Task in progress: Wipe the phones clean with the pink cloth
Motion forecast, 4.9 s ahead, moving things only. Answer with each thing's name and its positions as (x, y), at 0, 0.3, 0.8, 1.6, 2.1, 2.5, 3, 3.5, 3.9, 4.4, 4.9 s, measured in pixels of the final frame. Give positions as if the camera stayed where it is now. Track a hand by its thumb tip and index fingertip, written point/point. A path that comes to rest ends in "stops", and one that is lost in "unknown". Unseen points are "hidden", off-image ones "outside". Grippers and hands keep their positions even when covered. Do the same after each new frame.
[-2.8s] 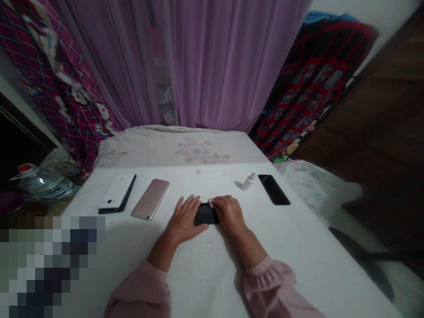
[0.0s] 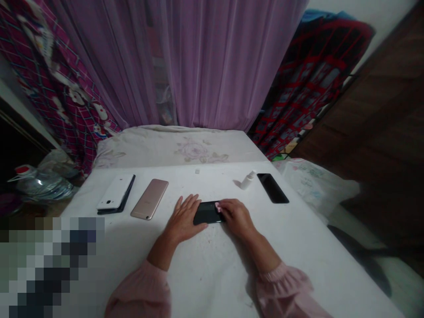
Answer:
small pink cloth: (218, 207) (228, 213) (215, 215) (216, 214) (227, 201) (227, 206) (229, 209) (222, 196) (217, 198) (223, 198) (208, 201)
left hand: (205, 223)/(202, 201) (200, 214)/(196, 195) (214, 228)/(204, 202) (214, 230)/(205, 203) (207, 226)/(202, 201) (207, 222)/(203, 202) (207, 222)/(203, 202) (207, 223)/(203, 202) (201, 222)/(198, 202) stops
right hand: (220, 209)/(215, 208) (230, 214)/(225, 213) (218, 217)/(212, 216) (218, 217)/(212, 215) (228, 201)/(225, 200) (229, 205)/(225, 205) (231, 207)/(227, 207) (223, 196)/(220, 195) (218, 199)/(214, 198) (223, 200)/(220, 197) (210, 202)/(206, 200)

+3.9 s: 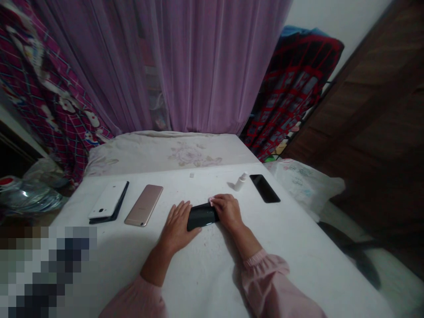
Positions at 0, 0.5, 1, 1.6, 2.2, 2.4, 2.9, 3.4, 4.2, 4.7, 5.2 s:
small pink cloth: (211, 201) (217, 200) (203, 205) (220, 215) (202, 214) (211, 213) (204, 214) (211, 205) (208, 209) (220, 204) (229, 207)
right hand: (213, 202)/(208, 201) (218, 202)/(214, 200) (205, 205)/(201, 204) (221, 217)/(215, 216) (203, 214)/(199, 216) (212, 214)/(207, 215) (205, 214)/(200, 216) (212, 205)/(208, 205) (208, 209)/(204, 210) (222, 204)/(218, 204) (230, 208)/(226, 208)

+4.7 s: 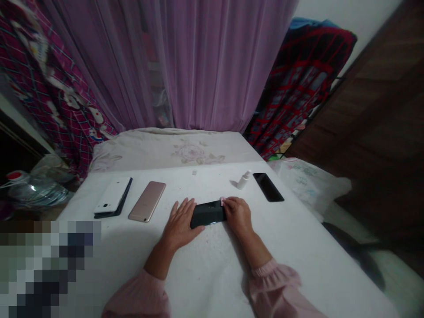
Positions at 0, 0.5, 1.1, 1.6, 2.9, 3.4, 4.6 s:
small pink cloth: (223, 201) (231, 205) (221, 199) (230, 213) (210, 200) (231, 214) (246, 218)
right hand: (224, 202)/(221, 202) (232, 205)/(229, 206) (224, 199)/(221, 198) (231, 214)/(229, 213) (212, 202)/(208, 202) (234, 218)/(229, 218) (250, 216)/(244, 213)

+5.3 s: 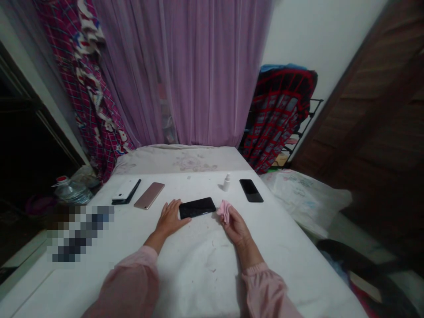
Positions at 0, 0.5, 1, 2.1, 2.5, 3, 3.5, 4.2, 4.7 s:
black smartphone with blue edges: (197, 208) (201, 214) (203, 215) (203, 212) (203, 204) (202, 202) (202, 204) (204, 209) (206, 206)
small pink cloth: (224, 211) (214, 208) (198, 210) (216, 203) (207, 197) (208, 194) (208, 198) (219, 204) (222, 199)
left hand: (188, 218)/(182, 202) (189, 224)/(188, 207) (192, 225)/(190, 207) (195, 222)/(192, 209) (195, 210)/(192, 209) (192, 208)/(191, 210) (193, 211)/(191, 211) (198, 221)/(192, 205) (192, 214)/(195, 204)
right hand: (227, 206)/(226, 204) (216, 209)/(213, 208) (198, 211)/(195, 209) (217, 208)/(213, 202) (209, 201)/(206, 195) (210, 197)/(207, 192) (209, 200)/(207, 195) (220, 206)/(218, 204) (222, 198)/(221, 198)

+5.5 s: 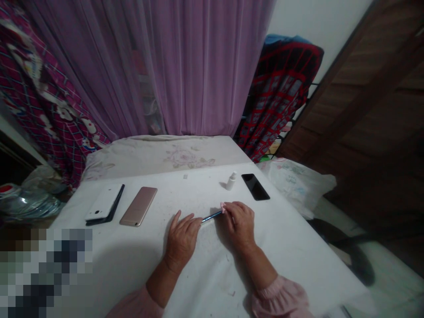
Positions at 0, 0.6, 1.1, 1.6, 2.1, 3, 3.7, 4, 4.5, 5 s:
black smartphone with blue edges: (215, 215) (214, 212) (205, 214) (203, 216) stops
small pink cloth: (223, 208) (232, 202) (227, 209) (216, 204) (216, 205) (207, 213) (202, 221) (221, 217) (217, 204) (223, 215)
left hand: (197, 225)/(204, 221) (195, 219)/(199, 215) (185, 213)/(189, 207) (192, 230)/(186, 212) stops
right hand: (225, 211)/(221, 206) (234, 202)/(230, 201) (229, 210)/(227, 210) (219, 203)/(215, 202) (217, 206)/(213, 204) (208, 215)/(204, 215) (204, 225)/(199, 222) (222, 219)/(217, 217) (219, 204)/(214, 205) (227, 219)/(221, 217)

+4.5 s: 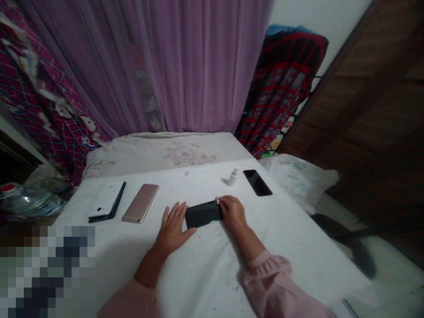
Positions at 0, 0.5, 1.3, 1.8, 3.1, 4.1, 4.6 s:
small pink cloth: (219, 201) (226, 211) (216, 206) (220, 205) (214, 211) (215, 218) (221, 215)
right hand: (221, 201)/(216, 201) (229, 215)/(223, 213) (216, 208)/(214, 205) (220, 204)/(219, 204) (215, 211)/(212, 213) (216, 218)/(213, 219) (222, 217)/(219, 217)

